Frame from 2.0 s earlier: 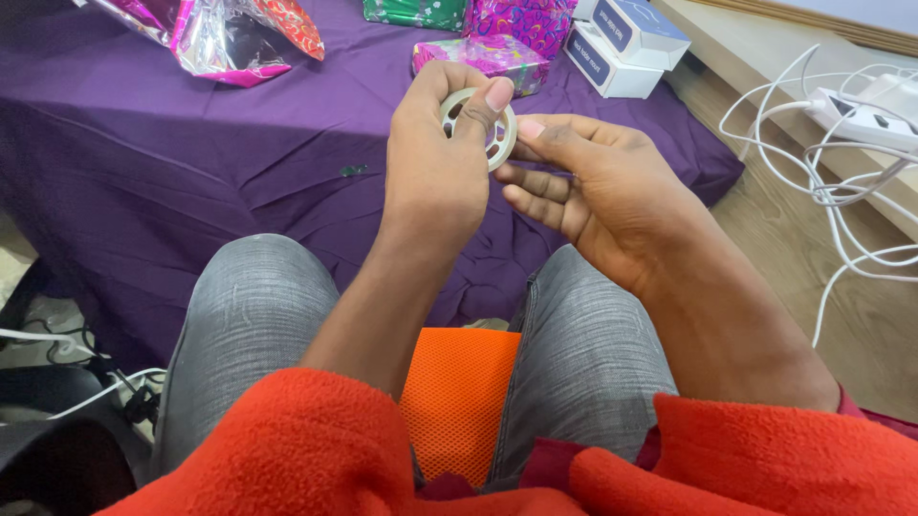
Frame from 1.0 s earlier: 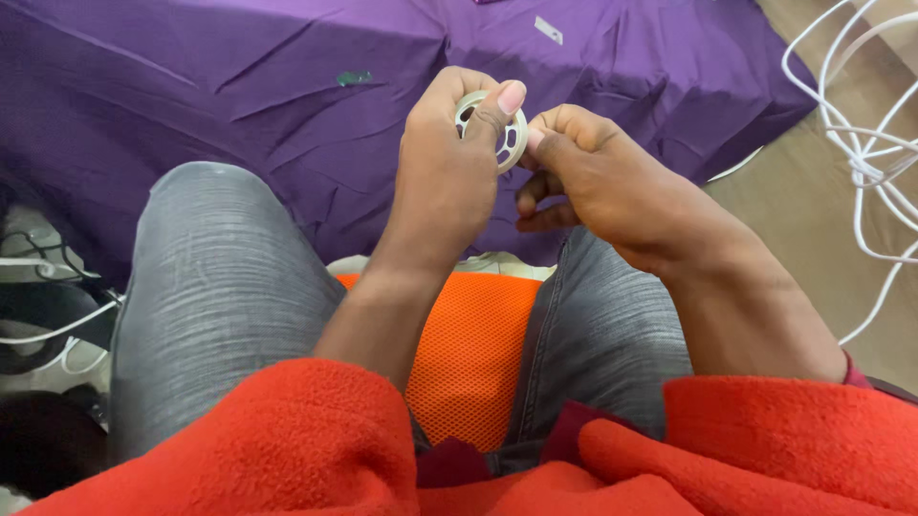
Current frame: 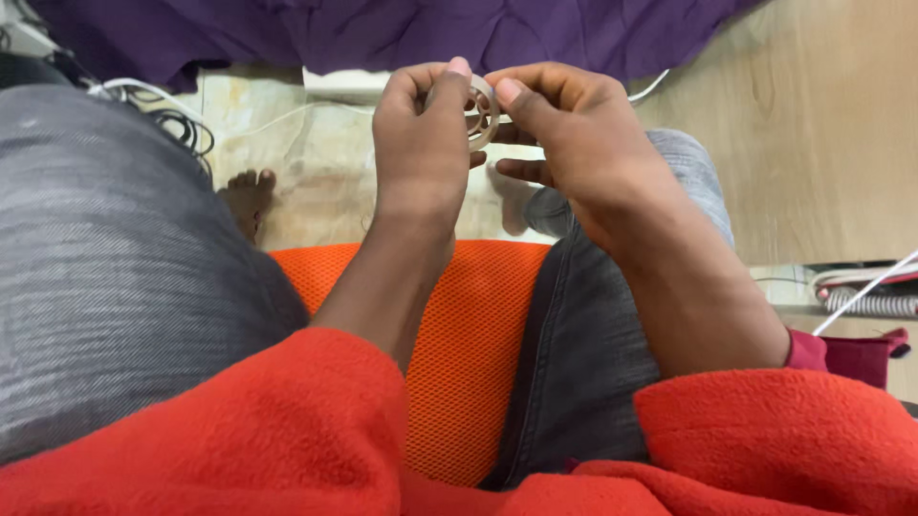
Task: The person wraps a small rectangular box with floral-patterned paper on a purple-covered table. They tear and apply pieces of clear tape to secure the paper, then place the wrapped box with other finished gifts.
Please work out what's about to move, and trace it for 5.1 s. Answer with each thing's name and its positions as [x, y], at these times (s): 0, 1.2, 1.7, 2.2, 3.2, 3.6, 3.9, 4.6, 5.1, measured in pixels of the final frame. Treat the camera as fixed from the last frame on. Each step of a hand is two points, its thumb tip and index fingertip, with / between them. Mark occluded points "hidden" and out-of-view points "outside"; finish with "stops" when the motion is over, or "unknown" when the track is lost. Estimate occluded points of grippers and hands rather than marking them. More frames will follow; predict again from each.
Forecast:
clear tape roll: [468, 113] [435, 225] [501, 118] outside outside stops
left hand: [457, 72]/[463, 84] [411, 190]/[433, 198] [400, 138]/[419, 152] [443, 138]/[470, 154] [536, 400]/[584, 373] [570, 450]/[606, 416] [579, 478]/[620, 436] outside/[554, 479] [505, 478]/[545, 415]
right hand: [503, 81]/[483, 86] [442, 204]/[438, 195] [517, 100]/[509, 92] outside [778, 223]/[735, 207] [784, 259]/[741, 240] [772, 281]/[728, 257] [532, 196]/[560, 198] [612, 210]/[621, 188]

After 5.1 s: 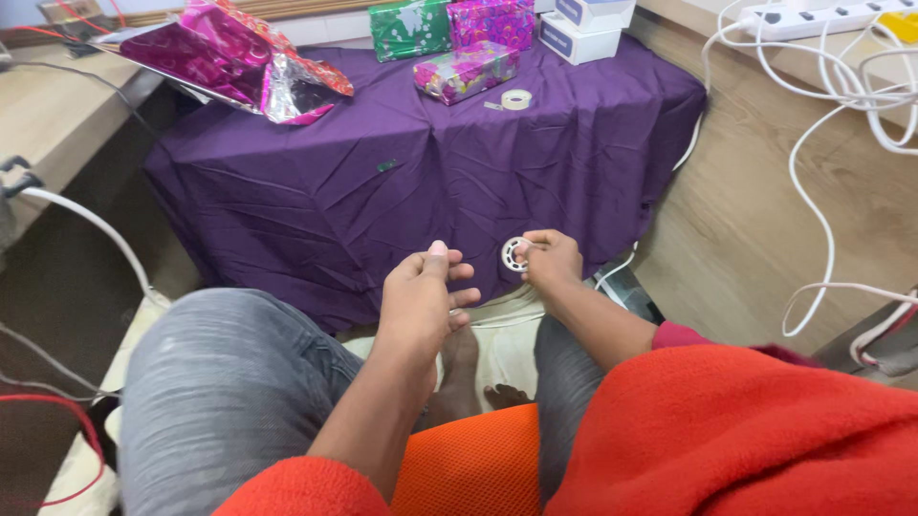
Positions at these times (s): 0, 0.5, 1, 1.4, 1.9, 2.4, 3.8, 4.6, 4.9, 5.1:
clear tape roll: [518, 254] [447, 11] [461, 82] [455, 87] [455, 57] [442, 71] [455, 81] [482, 78] [477, 83] [475, 84]
left hand: [437, 245]/[462, 257] [432, 75]/[451, 79] [430, 93]/[439, 103] [421, 91]/[427, 100] [428, 59]/[440, 68] [428, 61]/[429, 66] [449, 69]/[449, 72] [478, 67]/[479, 74] [471, 73]/[475, 80] [469, 72]/[472, 79]
right hand: [521, 245]/[523, 237] outside [463, 68]/[464, 66] [461, 73]/[463, 73] [458, 48]/[454, 48] [446, 52]/[444, 55] [466, 59]/[472, 67] [490, 56]/[495, 65] [485, 59]/[490, 69] [483, 62]/[487, 70]

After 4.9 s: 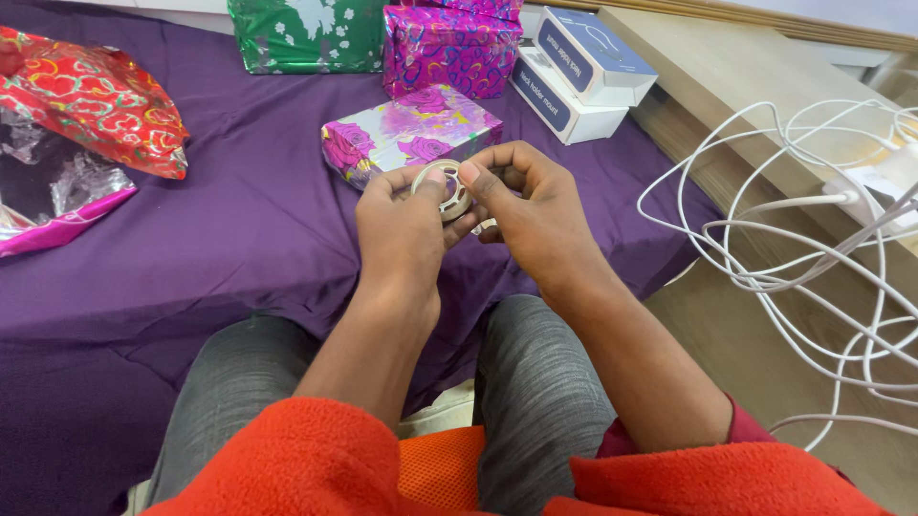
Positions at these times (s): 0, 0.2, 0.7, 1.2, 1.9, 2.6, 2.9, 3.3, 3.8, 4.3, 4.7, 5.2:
clear tape roll: [443, 191] [438, 190] [429, 144] [400, 172] [310, 254] [318, 255] [308, 253] [278, 210] [344, 86] outside outside outside
left hand: [434, 171]/[434, 173] [429, 169]/[429, 170] [421, 122]/[419, 124] [390, 160]/[377, 151] [301, 249]/[280, 239] [305, 247]/[286, 237] [297, 243]/[277, 234] [261, 189]/[243, 177] [327, 29]/[316, 44] outside outside outside
right hand: [468, 166]/[468, 173] [463, 168]/[463, 173] [456, 119]/[456, 125] [433, 148]/[432, 149] [335, 217]/[333, 224] [340, 222]/[341, 229] [332, 217]/[328, 223] [310, 178]/[297, 175] [365, 53]/[334, 39] outside outside outside

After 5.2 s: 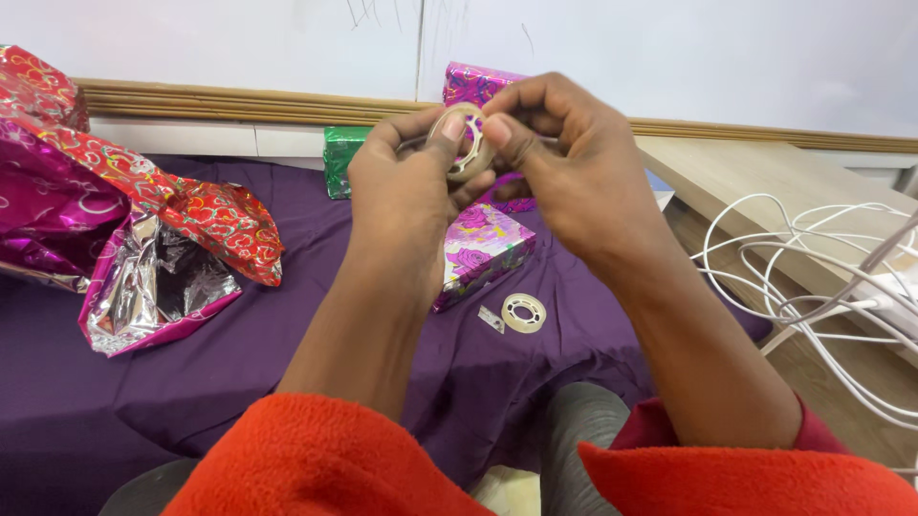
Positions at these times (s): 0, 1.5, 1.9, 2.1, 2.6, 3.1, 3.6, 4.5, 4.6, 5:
clear tape roll: [463, 140] [432, 196] [438, 181] [440, 189] [445, 180] [457, 196] [450, 209] [452, 222] [453, 219] [480, 244]
left hand: [456, 115]/[450, 117] [427, 178]/[423, 177] [432, 170]/[431, 167] [432, 169]/[433, 168] [440, 162]/[436, 162] [450, 178]/[449, 178] [442, 195]/[447, 193] [450, 205]/[437, 207] [478, 213]/[441, 171] [493, 256]/[481, 201]
right hand: [494, 121]/[492, 115] [450, 184]/[456, 176] [452, 175]/[458, 168] [452, 174]/[462, 174] [457, 177]/[470, 160] [489, 182]/[478, 172] [479, 186]/[483, 193] [475, 219]/[493, 216] [482, 213]/[499, 210] [493, 217]/[513, 177]

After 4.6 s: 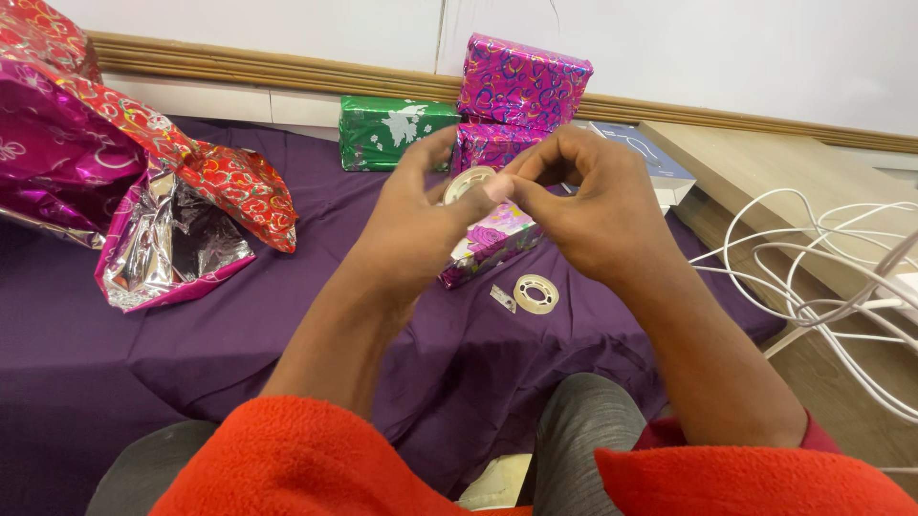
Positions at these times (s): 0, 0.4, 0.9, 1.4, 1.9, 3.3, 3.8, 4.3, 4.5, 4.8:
clear tape roll: [470, 192] [497, 219] [462, 233] [465, 244] [467, 247] [441, 308] [459, 364] [414, 316] [398, 303] [403, 305]
left hand: [498, 187]/[459, 142] [511, 231]/[499, 176] [476, 234]/[454, 228] [494, 257]/[489, 246] [498, 262]/[510, 250] [468, 341]/[493, 321] [488, 398]/[524, 367] [460, 342]/[451, 285] [442, 320]/[425, 276] [447, 311]/[421, 267]
right hand: [501, 186]/[518, 184] [512, 191]/[534, 151] [528, 190]/[538, 157] [521, 195]/[531, 143] [526, 183]/[536, 140] [453, 253]/[436, 229] [463, 314]/[431, 279] [477, 254]/[500, 221] [486, 267]/[527, 219] [505, 283]/[516, 263]

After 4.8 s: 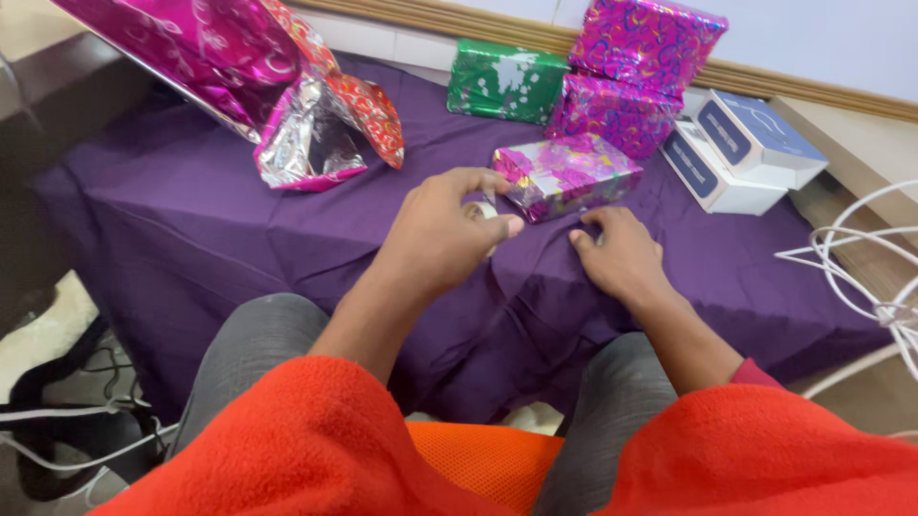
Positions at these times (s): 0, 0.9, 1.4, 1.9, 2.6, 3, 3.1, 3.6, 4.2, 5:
clear tape roll: [480, 218] [503, 225] [490, 199] [471, 180] [499, 127] [553, 63] [557, 68] [561, 91] [574, 94] [563, 75]
small metal blade: [569, 238] [569, 238] [570, 236] [556, 244] [619, 53] [617, 35] [616, 30] [612, 0] [610, 4] outside
left hand: [519, 228]/[501, 188] [539, 225]/[520, 188] [527, 204]/[503, 162] [511, 184]/[483, 146] [544, 127]/[513, 74] [611, 19]/outside [616, 28]/outside [625, 71]/[598, 61] [643, 68]/[616, 56] [586, 82]/[627, 42]
right hand: [576, 232]/[591, 215] [570, 246]/[579, 236] [572, 244]/[579, 243] [557, 246]/[565, 237] [624, 58]/[615, 46] outside outside [636, 0]/outside [640, 19]/[633, 2] [632, 2]/outside

